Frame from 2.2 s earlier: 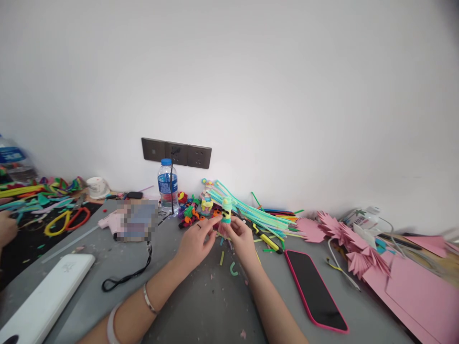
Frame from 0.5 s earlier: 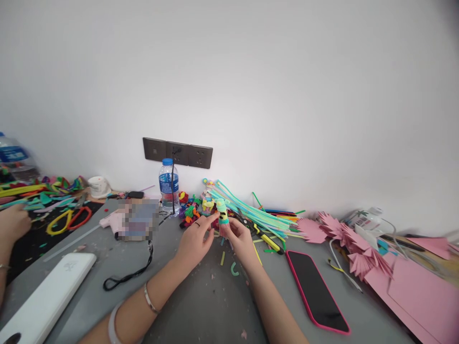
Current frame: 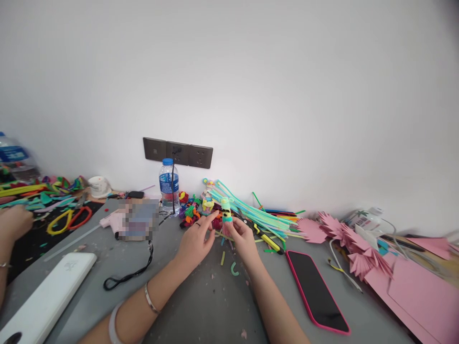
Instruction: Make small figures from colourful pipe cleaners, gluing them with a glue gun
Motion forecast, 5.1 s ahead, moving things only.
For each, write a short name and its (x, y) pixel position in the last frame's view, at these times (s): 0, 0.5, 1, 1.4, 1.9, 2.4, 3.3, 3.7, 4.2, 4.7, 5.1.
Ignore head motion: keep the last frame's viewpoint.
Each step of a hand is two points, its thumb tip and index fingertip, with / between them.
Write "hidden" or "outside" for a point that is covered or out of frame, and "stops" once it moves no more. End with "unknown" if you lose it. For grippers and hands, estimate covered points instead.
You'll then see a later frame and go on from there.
green and pink pipe-cleaner figure: (227, 214) (222, 217) (224, 216) (228, 214) (229, 213) (231, 213) (230, 214) (238, 210) (244, 209) (241, 210) (238, 210)
left hand: (211, 230)/(218, 212) (211, 231)/(221, 214) (212, 229)/(220, 215) (213, 226)/(211, 232) (207, 220)/(203, 231) (210, 223)/(207, 235) (217, 230)/(211, 247) (225, 243)/(208, 249) (227, 247)/(215, 258) (216, 228)/(210, 235) (214, 226)/(213, 233)
right hand: (226, 222)/(223, 223) (222, 224)/(220, 223) (224, 223)/(223, 222) (228, 220)/(224, 223) (230, 219)/(224, 222) (231, 219)/(225, 218) (230, 219)/(226, 219) (236, 217)/(233, 216) (242, 215)/(241, 219) (240, 216)/(238, 220) (235, 218)/(233, 216)

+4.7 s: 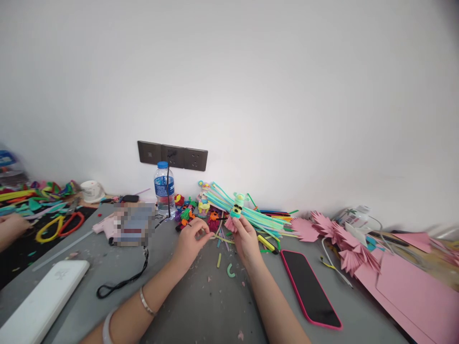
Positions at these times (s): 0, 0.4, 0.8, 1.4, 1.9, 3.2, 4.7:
green and pink pipe-cleaner figure: (236, 211) (233, 211) (229, 214) (224, 217) (223, 226) (231, 217) (222, 220)
left hand: (212, 230)/(206, 237) (210, 228)/(209, 236) (210, 228)/(204, 246) (203, 225)/(206, 226) (211, 229)/(215, 228) (199, 215)/(194, 226) (219, 233)/(221, 237)
right hand: (235, 218)/(234, 222) (231, 220)/(229, 217) (227, 221)/(224, 218) (221, 226)/(219, 222) (212, 234)/(214, 226) (226, 223)/(225, 219) (231, 219)/(234, 213)

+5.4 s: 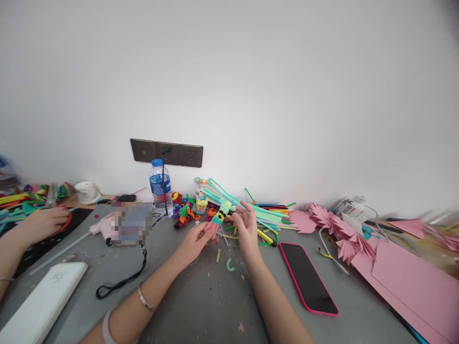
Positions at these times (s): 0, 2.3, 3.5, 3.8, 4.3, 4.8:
green and pink pipe-cleaner figure: (220, 216) hidden (202, 208) (203, 209) (207, 209) (207, 209)
pink hot glue gun: (108, 226) (202, 205) (237, 224) stops
right hand: (235, 213)/(241, 203) (197, 210)/(191, 228) (230, 230)/(229, 256) (229, 230)/(229, 256) (233, 229)/(231, 251) (232, 229)/(230, 247)

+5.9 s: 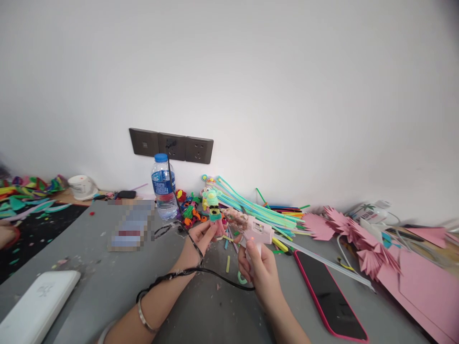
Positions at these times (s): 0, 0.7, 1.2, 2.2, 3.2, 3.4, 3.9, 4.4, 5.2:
green and pink pipe-cleaner figure: (214, 212) (215, 212) (215, 212) (217, 212) (218, 213) (218, 212) (214, 211) (212, 211) (199, 204)
pink hot glue gun: (253, 231) (253, 231) (256, 231) (258, 231) (265, 232) (264, 232) (266, 237) (275, 241) (263, 230)
left hand: (218, 224)/(223, 228) (218, 224)/(223, 230) (218, 224)/(224, 228) (220, 225)/(226, 231) (220, 227)/(226, 229) (221, 226)/(226, 228) (218, 222)/(220, 221) (216, 221)/(217, 218) (202, 214)/(201, 208)
right hand: (248, 240)/(238, 247) (249, 240)/(237, 249) (250, 240)/(247, 266) (252, 240)/(241, 254) (256, 241)/(252, 267) (254, 242)/(252, 269) (255, 246)/(252, 273) (262, 250)/(253, 264) (260, 237)/(248, 243)

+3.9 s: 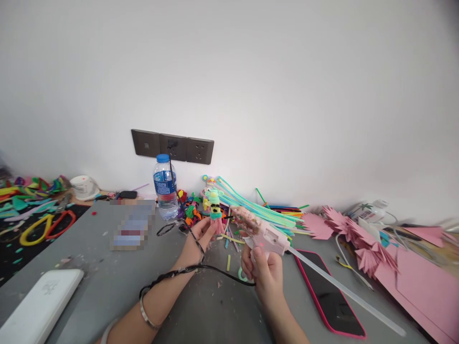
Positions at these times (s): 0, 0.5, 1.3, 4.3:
green and pink pipe-cleaner figure: (215, 210) (214, 210) (200, 204) (212, 205)
pink hot glue gun: (266, 236) (275, 239) (264, 229) (277, 233)
left hand: (220, 222)/(221, 221) (218, 221)/(218, 218) (204, 213)/(202, 208) (214, 219)/(210, 217)
right hand: (255, 245)/(253, 271) (263, 248)/(253, 262) (260, 235)/(249, 241) (275, 242)/(253, 241)

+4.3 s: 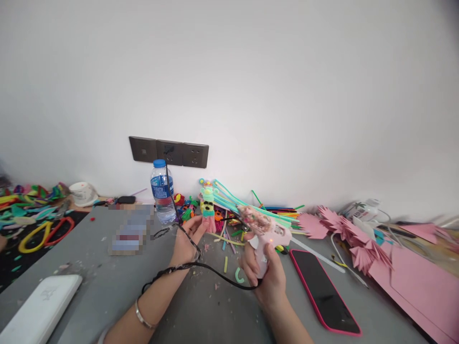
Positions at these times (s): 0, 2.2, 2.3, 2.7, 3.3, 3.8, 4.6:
pink hot glue gun: (269, 232) hidden (244, 238) stops
left hand: (210, 221)/(206, 220) (214, 228)/(209, 226) (215, 228)/(210, 226) (217, 229)/(210, 226) (214, 227)/(210, 226) stops

